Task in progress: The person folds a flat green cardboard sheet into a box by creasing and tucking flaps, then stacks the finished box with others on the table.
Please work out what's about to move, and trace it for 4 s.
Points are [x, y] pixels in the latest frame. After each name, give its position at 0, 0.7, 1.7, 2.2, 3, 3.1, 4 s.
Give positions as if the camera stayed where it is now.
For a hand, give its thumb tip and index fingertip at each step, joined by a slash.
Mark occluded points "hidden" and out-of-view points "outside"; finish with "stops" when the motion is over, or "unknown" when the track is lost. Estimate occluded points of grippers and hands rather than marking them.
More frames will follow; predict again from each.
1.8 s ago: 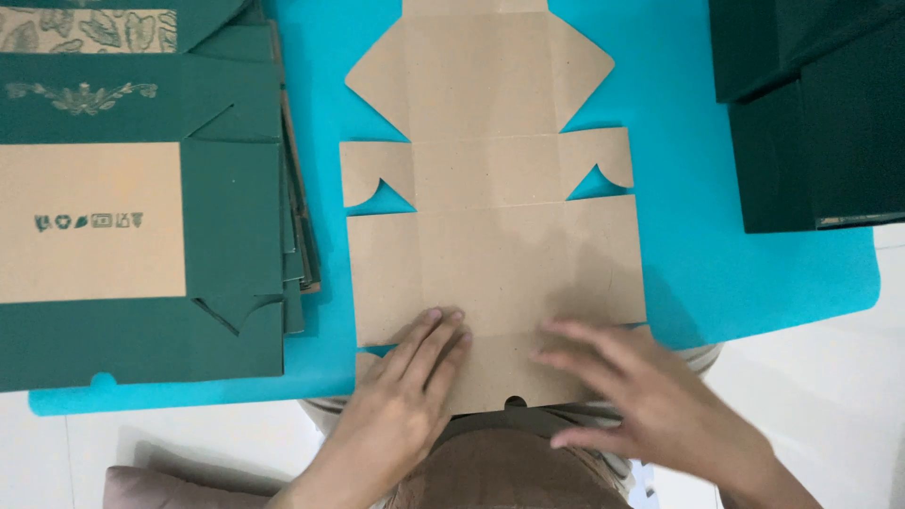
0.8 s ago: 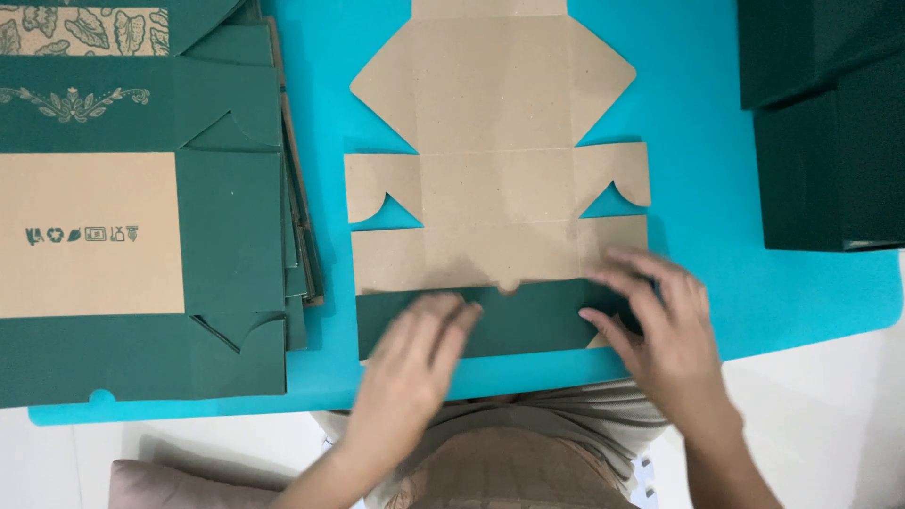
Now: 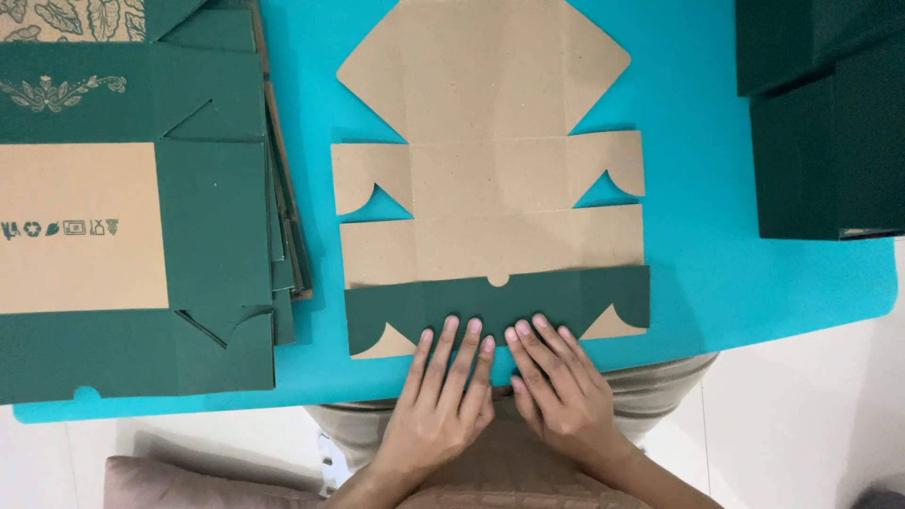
green and brown cardboard box blank: [491, 195] [489, 216] [492, 180] [490, 172] [487, 180] [488, 179] [494, 219]
left hand: [484, 386]/[492, 341] [492, 402]/[467, 306] [424, 194]/[415, 165] [446, 211]/[440, 142] [490, 247]/[460, 161] [476, 221]/[442, 147] [528, 217]/[519, 126]
right hand: [517, 379]/[509, 338] [531, 393]/[534, 319] [571, 170]/[542, 132] [552, 185]/[532, 118] [532, 198]/[520, 143] [533, 210]/[532, 152] [476, 314]/[503, 260]

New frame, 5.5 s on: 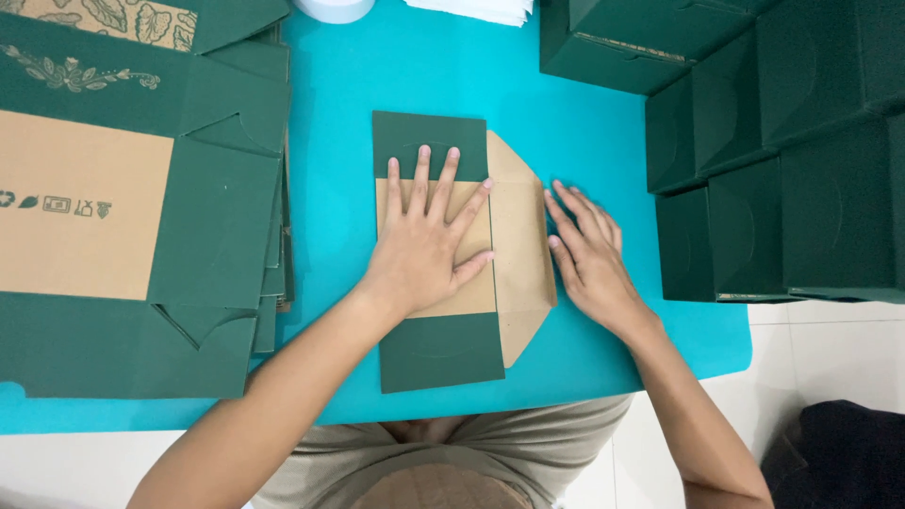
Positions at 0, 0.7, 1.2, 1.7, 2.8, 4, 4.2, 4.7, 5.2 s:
green and brown cardboard box blank: [464, 249] [464, 251] [462, 249] [463, 250] [468, 254] [470, 242] [475, 241] [480, 242] [482, 238]
left hand: [493, 258]/[491, 185] [493, 259]/[493, 185] [493, 249]/[486, 179] [493, 248]/[486, 179] [513, 262]/[482, 181] [528, 346]/[531, 289] [534, 318]/[528, 289] [549, 319]/[554, 293] [548, 332]/[557, 301]
right hand: [553, 239]/[543, 194] [550, 254]/[541, 214] [562, 279]/[542, 240] [574, 299]/[543, 263] [529, 295]/[566, 267] [583, 358]/[589, 287] [598, 329]/[594, 292] [588, 293]/[589, 284] [586, 329]/[589, 298]

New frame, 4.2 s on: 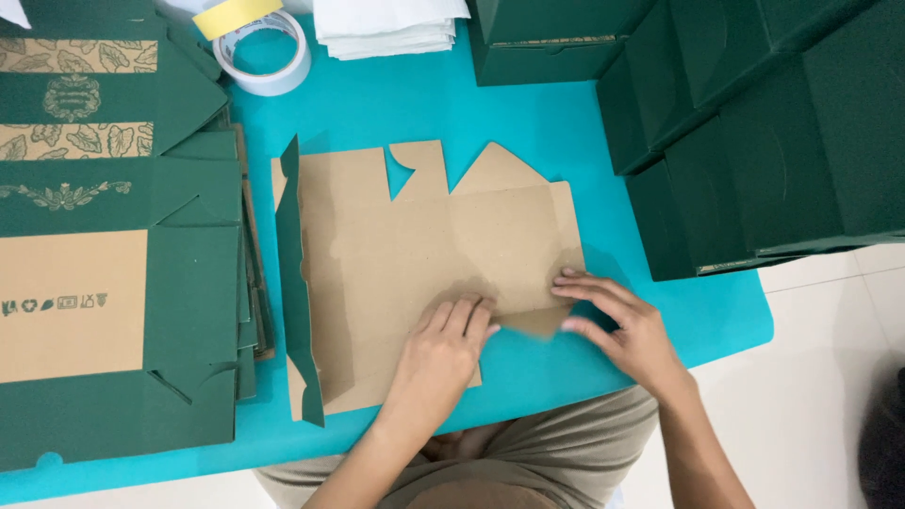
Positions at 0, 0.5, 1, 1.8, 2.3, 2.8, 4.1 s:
left hand: [498, 327]/[488, 300] [510, 327]/[514, 299] [509, 340]/[518, 307] [494, 354]/[494, 316] [399, 394]/[403, 338] [401, 383]/[418, 345] [435, 397]/[411, 325]
right hand: [564, 328]/[555, 292] [552, 293]/[551, 283] [553, 330]/[550, 299] [544, 341]/[526, 306] [515, 345]/[497, 320] [472, 355]/[459, 325] [470, 345]/[460, 309]

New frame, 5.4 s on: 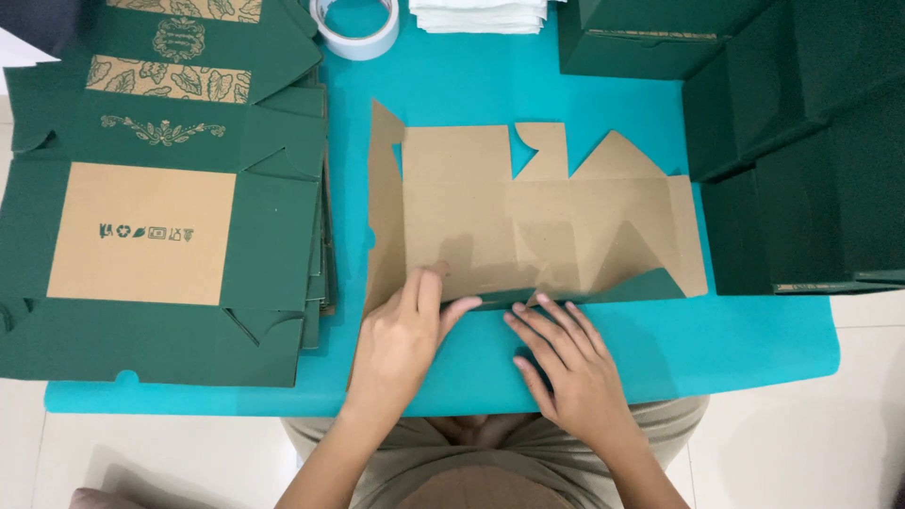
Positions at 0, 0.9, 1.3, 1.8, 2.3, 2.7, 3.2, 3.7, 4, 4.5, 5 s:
green and brown cardboard box blank: [530, 236] [516, 235] [514, 237] [519, 239] [518, 241] [519, 242] [518, 243] [517, 239] stops
left hand: [477, 304]/[443, 282] [473, 350]/[455, 305] [454, 339]/[437, 306] [435, 397]/[407, 314] [380, 403]/[378, 321] [379, 397]/[377, 329] [377, 396]/[374, 322] [365, 285]/[367, 287] [386, 339]/[374, 300] [375, 355]/[360, 308] [399, 361]/[380, 322]
right hand: [516, 361]/[507, 317] [523, 344]/[501, 301] [500, 345]/[477, 307] [467, 347]/[449, 308] [468, 348]/[451, 310] [433, 349]/[408, 313] [439, 347]/[410, 314] [439, 348]/[410, 312] [436, 347]/[406, 311] [429, 342]/[394, 308] [564, 372]/[525, 345]

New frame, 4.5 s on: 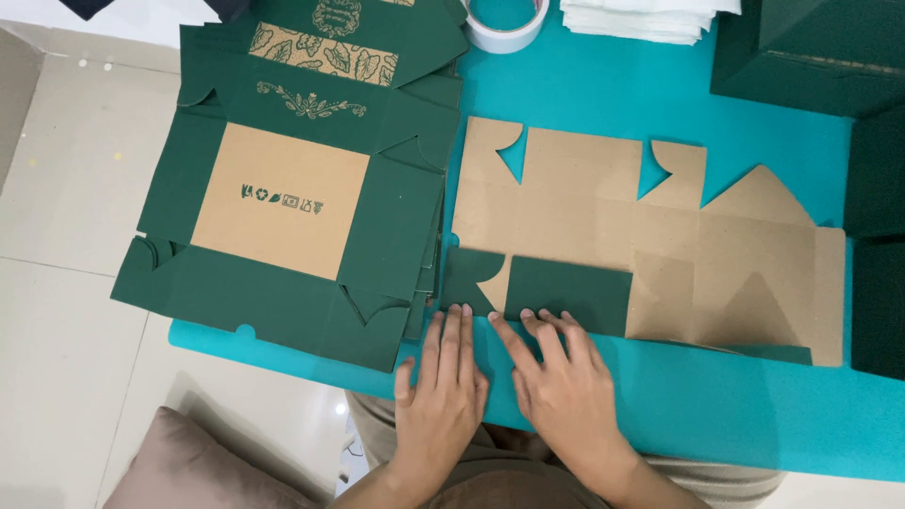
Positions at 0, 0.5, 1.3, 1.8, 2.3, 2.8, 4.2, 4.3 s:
green and brown cardboard box blank: [636, 262] [647, 267] [663, 283] [637, 295] [627, 312] [616, 346] [647, 347] [644, 350]
left hand: [470, 358]/[464, 309] [497, 371]/[485, 328] [555, 318]/[563, 273] [571, 375]/[550, 301] [580, 298]/[553, 238] [571, 284]/[604, 235] [485, 444]/[508, 411] [482, 450]/[506, 415]
right hand: [523, 355]/[496, 315] [675, 423]/[638, 386] [652, 457]/[658, 424] [716, 325]/[723, 270] [676, 395]/[686, 346] [613, 465]/[631, 420] [597, 448]/[628, 413] [594, 452]/[624, 416]

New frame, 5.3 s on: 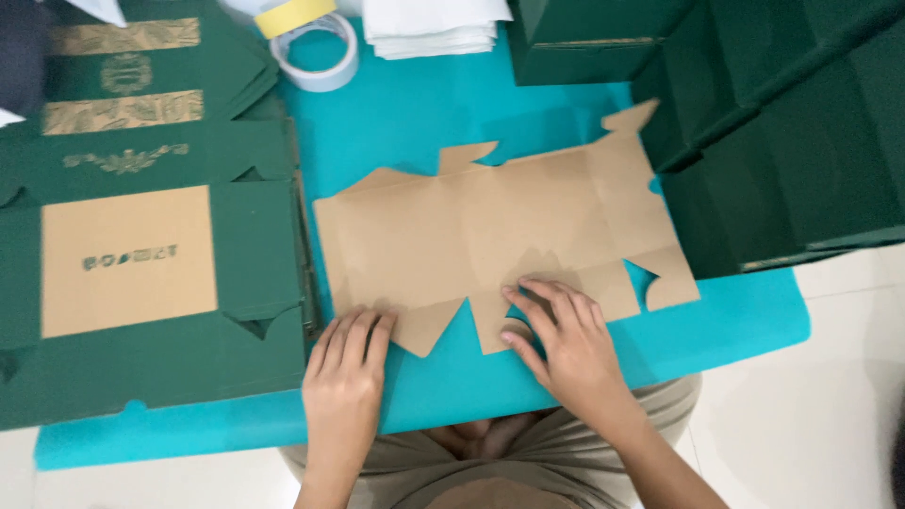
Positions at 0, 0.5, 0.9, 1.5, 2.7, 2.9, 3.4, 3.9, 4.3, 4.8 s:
left hand: [377, 340]/[389, 317] [389, 302]/[357, 296] [383, 321]/[389, 295] [414, 345]/[405, 303] [471, 325]/[476, 277] [470, 327]/[475, 279] [460, 317]/[477, 277] [429, 324]/[447, 276] [504, 340]/[525, 301] [545, 339]/[526, 285]
right hand: [504, 335]/[508, 293] [460, 328]/[447, 297] [458, 332]/[442, 291] [438, 341]/[430, 298] [538, 315]/[521, 279] [535, 306]/[520, 282] [510, 319]/[496, 280] [539, 332]/[540, 271] [619, 303]/[605, 266] [635, 296]/[624, 263]

